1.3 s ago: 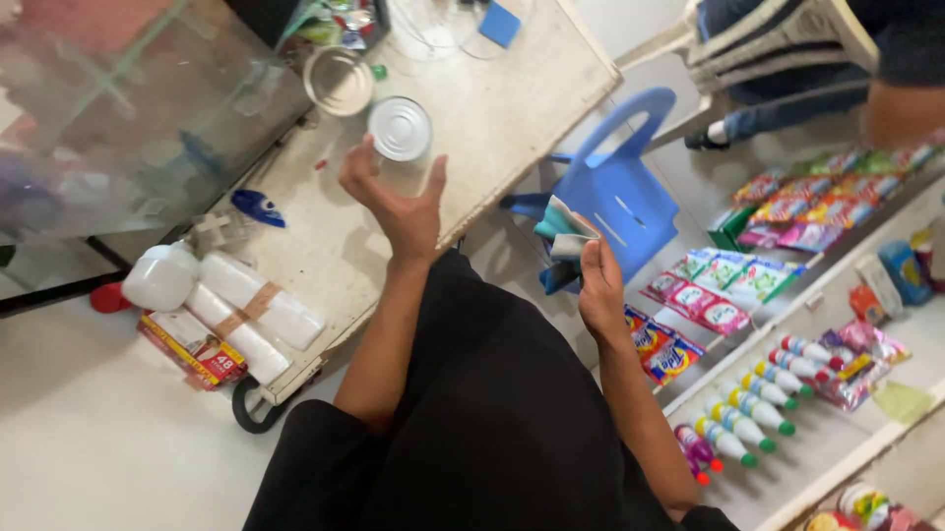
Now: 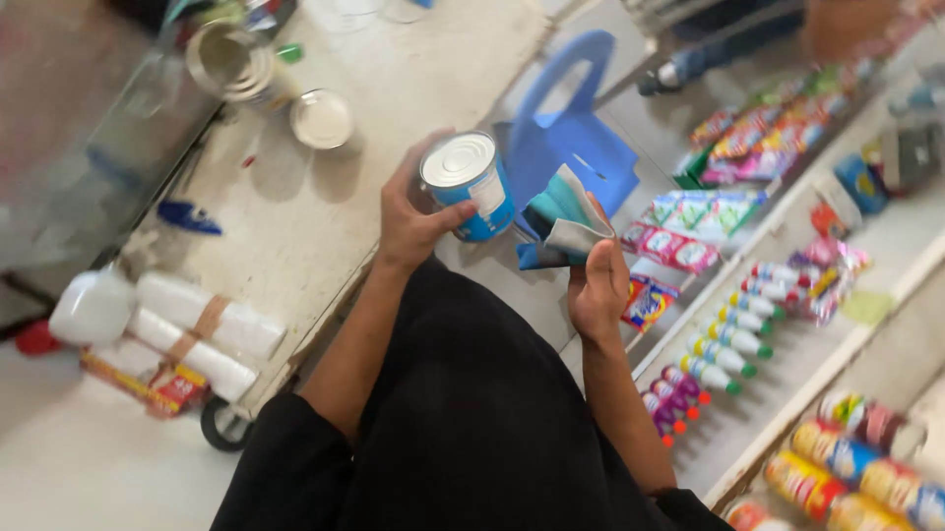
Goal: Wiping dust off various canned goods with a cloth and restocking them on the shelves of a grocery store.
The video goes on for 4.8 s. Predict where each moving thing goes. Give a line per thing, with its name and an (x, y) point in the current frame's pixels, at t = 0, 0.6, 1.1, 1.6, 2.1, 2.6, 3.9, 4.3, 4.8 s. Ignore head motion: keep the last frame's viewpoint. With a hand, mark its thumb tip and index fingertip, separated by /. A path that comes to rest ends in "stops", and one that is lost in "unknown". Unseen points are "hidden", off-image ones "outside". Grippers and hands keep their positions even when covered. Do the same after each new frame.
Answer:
blue and yellow labeled can: (468, 186) (710, 433) (712, 481) (683, 454) (695, 488) (694, 515) (681, 490) (679, 494) (664, 455)
teal and gray cloth: (563, 224) (740, 473) (709, 530) (687, 494) (690, 521) (704, 530) (688, 524) (698, 519) (689, 499)
left hand: (488, 211)/(450, 131) (741, 448)/(720, 408) (726, 516)/(728, 438) (688, 479)/(703, 417) (697, 512)/(711, 443) (701, 517)/(718, 458) (691, 481)/(695, 445) (699, 495)/(688, 467) (685, 433)/(686, 405)
right hand: (612, 239)/(593, 203) (705, 501)/(744, 461) outside/(743, 520) (650, 491)/(724, 484) (646, 516)/(731, 520) outside/(752, 514) outside/(748, 507) outside/(732, 506) (657, 530)/(702, 494)

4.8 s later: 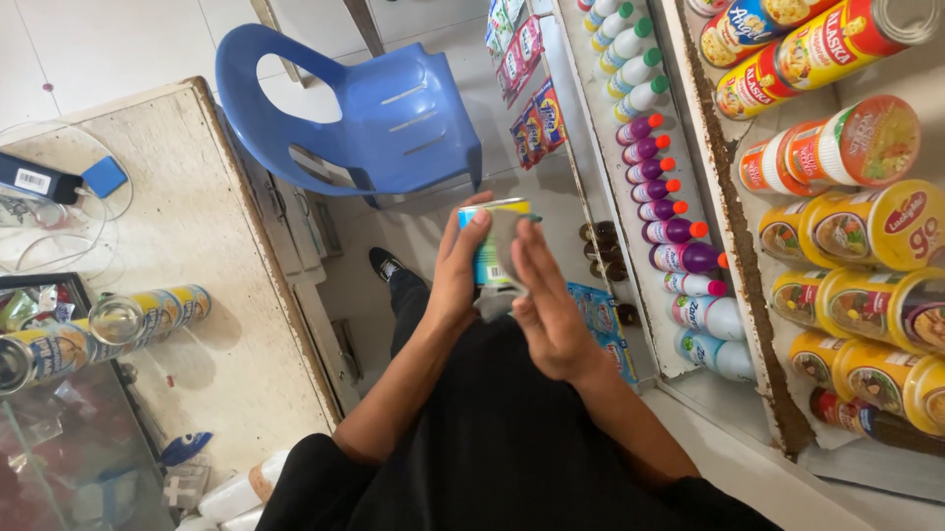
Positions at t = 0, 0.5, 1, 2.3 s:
blue and yellow labeled can: (496, 243) (509, 229) (518, 246) (512, 249)
teal and gray cloth: (509, 254) (510, 258) (561, 252) (547, 256)
left hand: (481, 213)/(484, 191) (473, 196)/(489, 173) (482, 214)/(503, 183) (480, 217)/(499, 194)
right hand: (518, 302)/(513, 239) (520, 317)/(512, 255) (565, 291)/(561, 224) (551, 268)/(553, 210)

